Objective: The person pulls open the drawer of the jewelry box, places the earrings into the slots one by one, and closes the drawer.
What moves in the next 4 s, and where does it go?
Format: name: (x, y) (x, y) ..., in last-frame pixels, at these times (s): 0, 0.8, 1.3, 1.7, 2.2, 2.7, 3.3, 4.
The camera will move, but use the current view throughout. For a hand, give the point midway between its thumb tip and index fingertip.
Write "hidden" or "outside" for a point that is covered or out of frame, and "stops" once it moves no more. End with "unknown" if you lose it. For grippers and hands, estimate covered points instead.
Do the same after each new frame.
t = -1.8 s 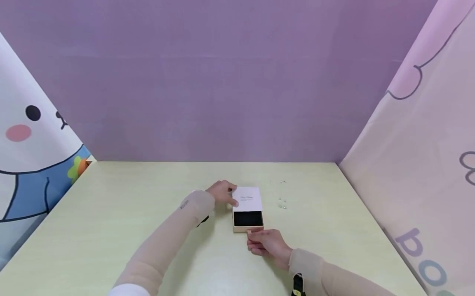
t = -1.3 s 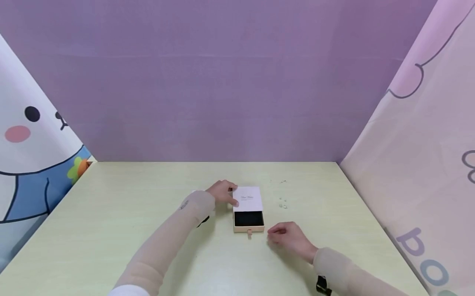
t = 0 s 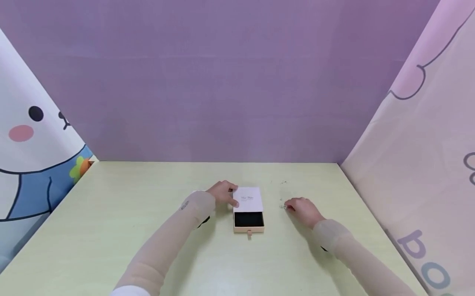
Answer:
silver star earring: (286, 207) (284, 207) (284, 206) (283, 204) (278, 205) (270, 207) (261, 211) (250, 217)
right hand: (285, 209) (284, 209) (285, 207) (284, 205) (278, 205) (269, 208) (260, 214) (250, 220)

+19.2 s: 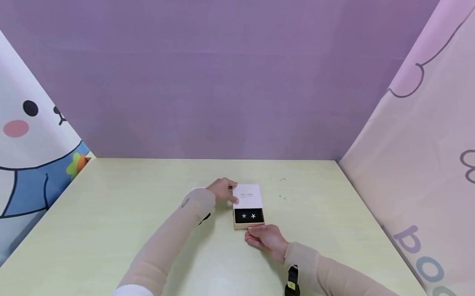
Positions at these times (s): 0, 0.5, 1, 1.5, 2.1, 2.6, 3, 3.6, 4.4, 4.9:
right hand: (246, 231) (245, 229) (245, 227) (245, 223) (245, 220) (244, 216) (244, 215) (245, 214) (244, 216) (243, 221)

